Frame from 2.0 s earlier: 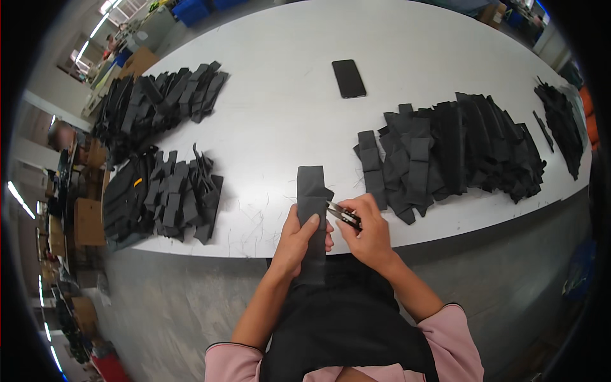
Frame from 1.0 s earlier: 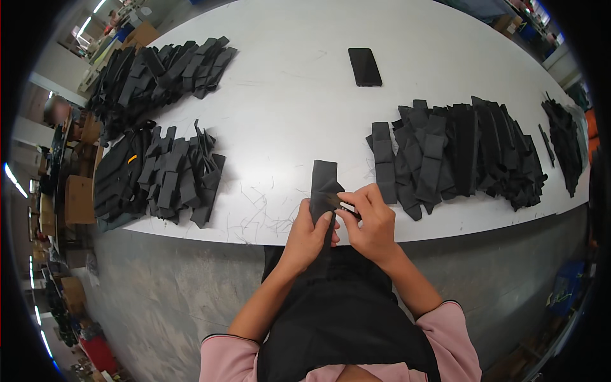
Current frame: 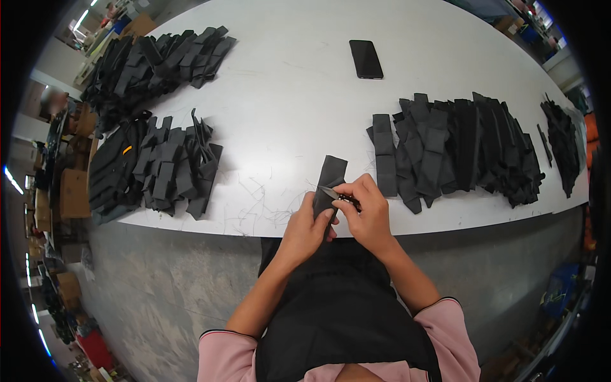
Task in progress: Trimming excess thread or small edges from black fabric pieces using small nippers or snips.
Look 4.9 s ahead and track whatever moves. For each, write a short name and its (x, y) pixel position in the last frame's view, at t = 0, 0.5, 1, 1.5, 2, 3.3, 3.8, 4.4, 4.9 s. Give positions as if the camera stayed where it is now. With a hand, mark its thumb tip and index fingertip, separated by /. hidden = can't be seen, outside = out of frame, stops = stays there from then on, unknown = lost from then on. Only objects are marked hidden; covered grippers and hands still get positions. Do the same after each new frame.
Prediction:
small thread snips with orange tag: (342, 198) (343, 208) (331, 217) (324, 214) (320, 230) (322, 234) (323, 234) (328, 224) (341, 227)
black fabric strip with loop: (327, 201) (324, 213) (321, 205) (313, 207) (309, 237) (313, 252) (314, 249) (303, 207) (297, 205)
left hand: (330, 210)/(327, 206) (324, 216)/(331, 211) (320, 217)/(315, 213) (310, 218)/(307, 221) (311, 237)/(308, 241) (312, 253)/(310, 258) (312, 252)/(310, 256) (298, 208)/(306, 201) (298, 211)/(303, 203)
right hand: (339, 199)/(340, 191) (335, 210)/(338, 204) (319, 217)/(321, 209) (324, 223)/(326, 209) (327, 235)/(320, 221) (326, 242)/(317, 229) (331, 237)/(323, 227) (330, 228)/(329, 219) (338, 230)/(335, 217)

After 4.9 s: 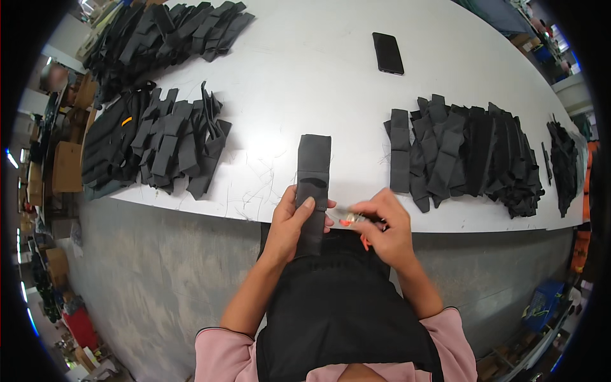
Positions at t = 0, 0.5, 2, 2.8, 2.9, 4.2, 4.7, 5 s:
small thread snips with orange tag: (359, 218) (355, 188) (342, 195) (349, 190) (351, 192) (350, 190) (362, 173) (339, 234)
black fabric strip with loop: (312, 191) (318, 193) (324, 197) (327, 205) (328, 207) hidden (304, 186) (279, 171)
left hand: (313, 197)/(317, 190) (319, 201)/(321, 190) (323, 210)/(316, 184) (325, 216)/(324, 189) (326, 218)/(325, 192) unknown
right hand: (355, 221)/(354, 207) (352, 193)/(357, 179) (340, 198)/(339, 181) (353, 198)/(354, 184) (356, 200)/(355, 187) (350, 195)/(352, 183) (357, 188)/(358, 172) (337, 239)/(338, 227)

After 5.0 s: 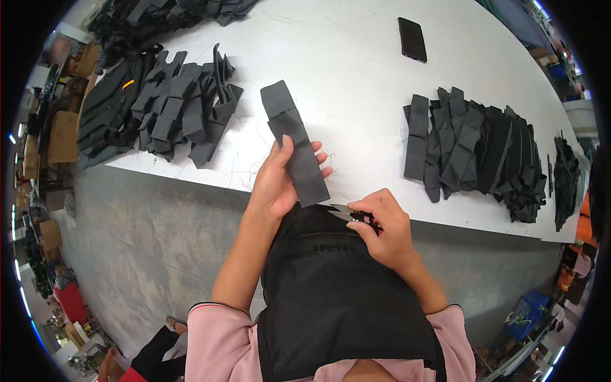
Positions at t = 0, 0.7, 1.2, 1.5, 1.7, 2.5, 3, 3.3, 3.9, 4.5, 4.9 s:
small thread snips with orange tag: (355, 216) (329, 212) (330, 214) (326, 211) (329, 218) (326, 243) (353, 196) (342, 204) (339, 202) (324, 205) (353, 202)
black fabric strip with loop: (296, 143) (298, 144) (298, 146) (300, 146) (302, 149) (304, 148) (303, 158) (310, 161) (311, 159) (309, 158) (322, 177)
left hand: (285, 135)/(302, 138) (287, 134)/(301, 136) (286, 134)/(303, 136) (286, 134)/(305, 136) (288, 137)/(308, 140) (295, 133)/(308, 132) (297, 140)/(309, 142) (303, 145)/(316, 149) (308, 144)/(319, 146) (302, 146)/(315, 148) (319, 175)/(314, 155)
right hand: (352, 221)/(355, 208) (333, 217)/(333, 204) (336, 219)/(333, 207) (331, 218)/(327, 206) (336, 221)/(332, 211) (336, 231)/(317, 228) (349, 203)/(352, 185) (342, 211)/(341, 195) (344, 212)/(344, 197) (330, 213)/(333, 203) (344, 197)/(342, 174)

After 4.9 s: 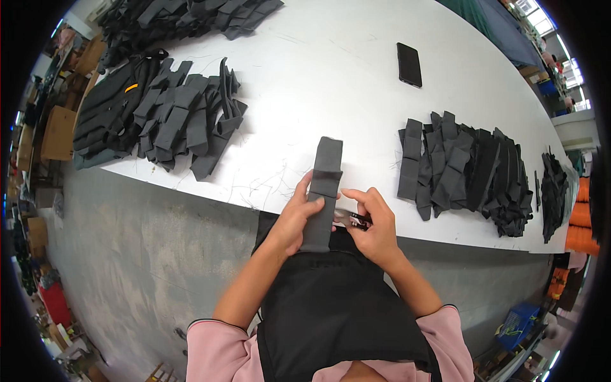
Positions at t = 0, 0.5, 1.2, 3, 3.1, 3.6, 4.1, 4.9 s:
small thread snips with orange tag: (353, 220) (366, 180) (371, 199) (337, 235) (354, 233) (362, 182) (366, 202) (367, 208)
black fabric strip with loop: (323, 195) (339, 205) (334, 211) (330, 189) (337, 188) (337, 197) (337, 204) (336, 207)
left hand: (321, 193)/(314, 173) (336, 216)/(333, 205) (339, 195)/(347, 182) (325, 151)/(331, 155) (325, 154)/(329, 154) (341, 202)/(337, 202) (338, 198)/(334, 203) (337, 201)/(332, 208)
right hand: (345, 214)/(344, 192) (355, 169)/(361, 173) (362, 203)/(367, 189) (340, 231)/(335, 214) (349, 225)/(346, 211) (351, 199)/(349, 195) (364, 205)/(371, 194) (363, 209)/(370, 200)

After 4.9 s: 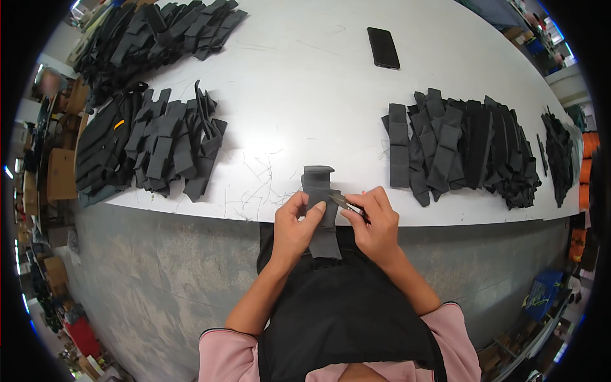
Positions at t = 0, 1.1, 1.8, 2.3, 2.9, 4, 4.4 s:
small thread snips with orange tag: (350, 206) (344, 180) (345, 218) (338, 222) (329, 230) stops
black fabric strip with loop: (321, 210) (329, 215) (308, 212) (308, 214) (311, 218) stops
left hand: (321, 204)/(317, 211) (316, 208)/(326, 212) (304, 190)/(309, 185) (306, 190)/(312, 184) (311, 194)/(315, 191) (313, 193)/(320, 194) (314, 196)/(320, 197)
right hand: (347, 208)/(352, 198) (325, 187)/(326, 191) (337, 226)/(339, 211) (341, 227)/(337, 221) (335, 235)/(335, 225) stops

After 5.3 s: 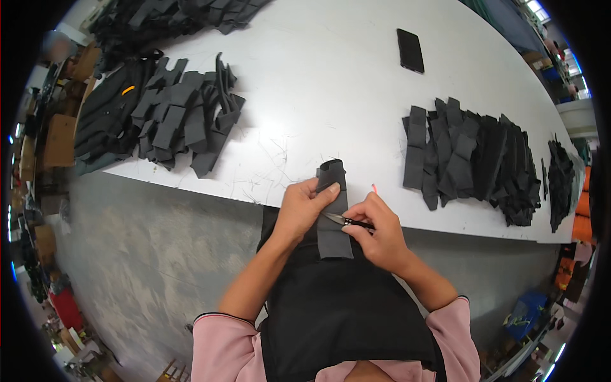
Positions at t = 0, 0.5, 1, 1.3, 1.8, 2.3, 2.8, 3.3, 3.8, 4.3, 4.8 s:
small thread snips with orange tag: (347, 222) (413, 183) (412, 160) (414, 161) (409, 159) (266, 99) (233, 93) (223, 99) (297, 109) (406, 167) (391, 168)
black fabric strip with loop: (333, 208) (200, 115) (204, 104) (204, 104) (210, 94) (212, 93) (223, 84) (223, 81) (202, 75) (187, 105) (187, 105)
black fabric strip with loop: (415, 147) (415, 147) (413, 139) (408, 140) (398, 141) (398, 144) (398, 144) (398, 144) (398, 144) (402, 144) (370, 145)
left hand: (337, 186)/(340, 190) (190, 151)/(201, 124) (226, 142)/(217, 122) (294, 160)/(291, 137) (228, 101)/(220, 104) (215, 109)/(212, 107) (213, 108)/(200, 103) (214, 109)/(199, 104) (183, 101)/(182, 92) (251, 116)/(247, 94) (372, 164)/(352, 135)
right hand: (351, 227)/(353, 215) (403, 178)/(403, 173) (405, 167)/(425, 148) (409, 165)/(423, 156) (400, 153)/(405, 150) (258, 106)/(263, 93) (228, 97)/(229, 87) (230, 105)/(227, 95) (287, 111)/(287, 100) (400, 170)/(418, 157) (377, 163)/(381, 163)

